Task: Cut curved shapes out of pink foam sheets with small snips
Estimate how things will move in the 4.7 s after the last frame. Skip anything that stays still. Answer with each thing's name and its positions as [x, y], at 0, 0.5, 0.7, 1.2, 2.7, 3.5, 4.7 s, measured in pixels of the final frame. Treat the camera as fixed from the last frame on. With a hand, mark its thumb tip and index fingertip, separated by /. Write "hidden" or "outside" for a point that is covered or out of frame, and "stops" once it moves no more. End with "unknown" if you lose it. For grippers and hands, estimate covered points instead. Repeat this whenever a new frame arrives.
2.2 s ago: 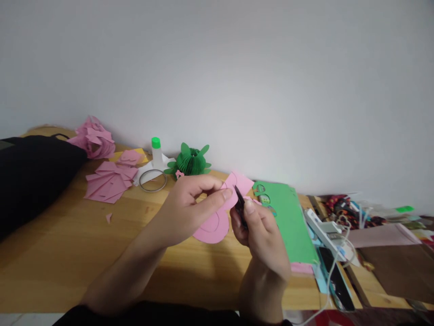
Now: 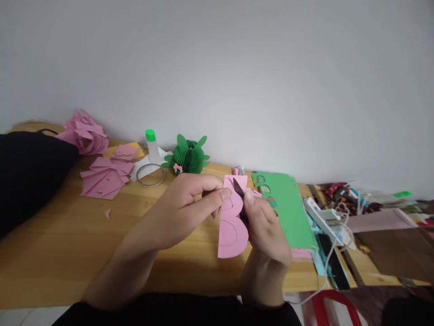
small black snips: [242, 199] [243, 194] [243, 193] [243, 193] [241, 189] [239, 191] [238, 195]

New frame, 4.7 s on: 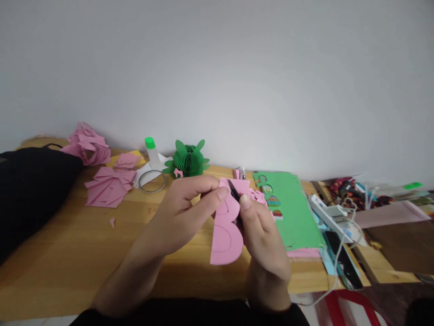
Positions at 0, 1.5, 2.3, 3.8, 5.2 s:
small black snips: [237, 197] [235, 213] [233, 213] [299, 242] [298, 242]
pink B-shaped foam piece: [227, 225] [205, 247] [199, 250] [273, 251] [276, 261]
left hand: [222, 188]/[209, 216] [221, 204]/[191, 222] [218, 207]/[186, 222] [288, 222]/[266, 234] [290, 234]/[272, 243]
right hand: [239, 196]/[239, 229] [236, 210]/[242, 240] [234, 211]/[243, 243] [305, 233]/[292, 261] [304, 233]/[302, 271]

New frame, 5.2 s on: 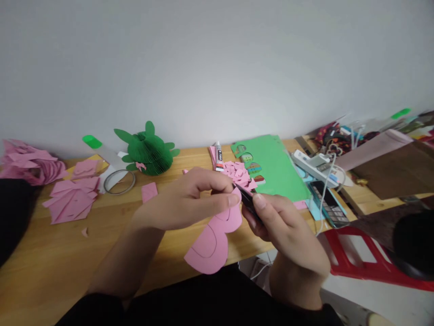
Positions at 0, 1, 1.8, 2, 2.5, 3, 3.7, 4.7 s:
small black snips: [250, 204] [250, 174] [229, 192] [220, 218] outside outside outside [161, 307]
pink B-shaped foam piece: [217, 231] [229, 167] [190, 194] [167, 227] [112, 325] hidden [101, 290] [90, 295]
left hand: [236, 197]/[213, 213] [231, 150]/[231, 150] [169, 167]/[176, 179] [119, 190]/[130, 210] [123, 313]/outside unknown
right hand: [250, 193]/[258, 230] [245, 159]/[241, 168] [198, 206]/[209, 204] [188, 233]/[201, 226] outside unknown

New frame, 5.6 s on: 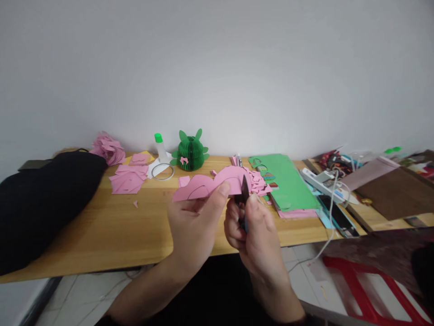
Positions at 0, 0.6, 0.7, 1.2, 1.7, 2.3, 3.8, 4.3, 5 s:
pink B-shaped foam piece: [214, 184] [214, 185] [213, 185] [213, 182] [213, 180] [215, 180] [221, 173] [223, 171] [229, 166]
left hand: [225, 182]/[228, 190] [225, 184]/[228, 192] [226, 184]/[229, 193] [226, 185]/[228, 190] [224, 183]/[225, 192] [234, 190]/[233, 201] [230, 187]/[229, 197] [230, 185]/[227, 201] [227, 183]/[224, 191]
right hand: [250, 191]/[234, 221] [250, 195]/[236, 225] [249, 196]/[235, 226] [249, 197]/[236, 228] [247, 199]/[235, 228] [249, 201]/[236, 232] [249, 193]/[235, 221] [248, 193]/[234, 223] [246, 196]/[234, 225]

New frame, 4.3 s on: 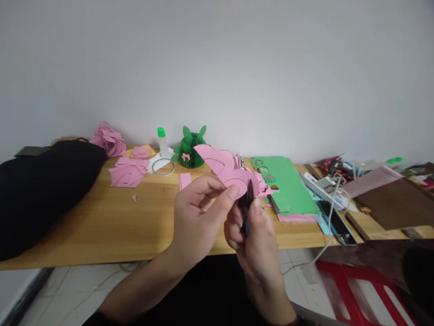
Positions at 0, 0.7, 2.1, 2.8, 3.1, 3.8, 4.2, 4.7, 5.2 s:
small black snips: [248, 203] [246, 205] [245, 174] [228, 149] [226, 149] [226, 151] stops
pink B-shaped foam piece: [229, 171] [236, 166] [241, 136] [220, 124] [219, 124] [218, 124] [219, 124] [222, 122] [224, 124]
left hand: [236, 186]/[231, 203] [232, 184]/[229, 193] [237, 154]/[234, 161] [218, 140]/[211, 145] [216, 140]/[211, 145] [216, 139]/[211, 144] [216, 139]/[212, 146] [217, 138]/[214, 143] [213, 137]/[213, 143]
right hand: [254, 197]/[236, 225] [251, 199]/[236, 228] [250, 167]/[240, 198] [230, 141]/[225, 167] [229, 141]/[225, 167] [228, 143]/[225, 170] [229, 144]/[226, 172] stops

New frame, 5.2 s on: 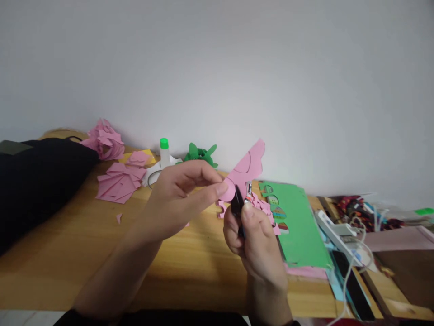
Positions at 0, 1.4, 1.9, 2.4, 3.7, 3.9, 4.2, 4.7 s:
small black snips: [238, 206] [248, 201] [249, 202] [249, 203] [243, 204] stops
pink B-shaped foam piece: [244, 172] [246, 164] [247, 163] [248, 164] [245, 168] [243, 170] [242, 171] [241, 179]
left hand: [225, 186]/[224, 197] [238, 182]/[237, 190] [238, 183]/[236, 189] [237, 185]/[235, 190] [231, 182]/[231, 192] [229, 183]/[230, 193] [227, 182]/[227, 193] [231, 188]/[227, 201]
right hand: [243, 201]/[233, 233] [251, 198]/[239, 228] [251, 199]/[240, 228] [252, 199]/[241, 230] [246, 199]/[238, 231] stops

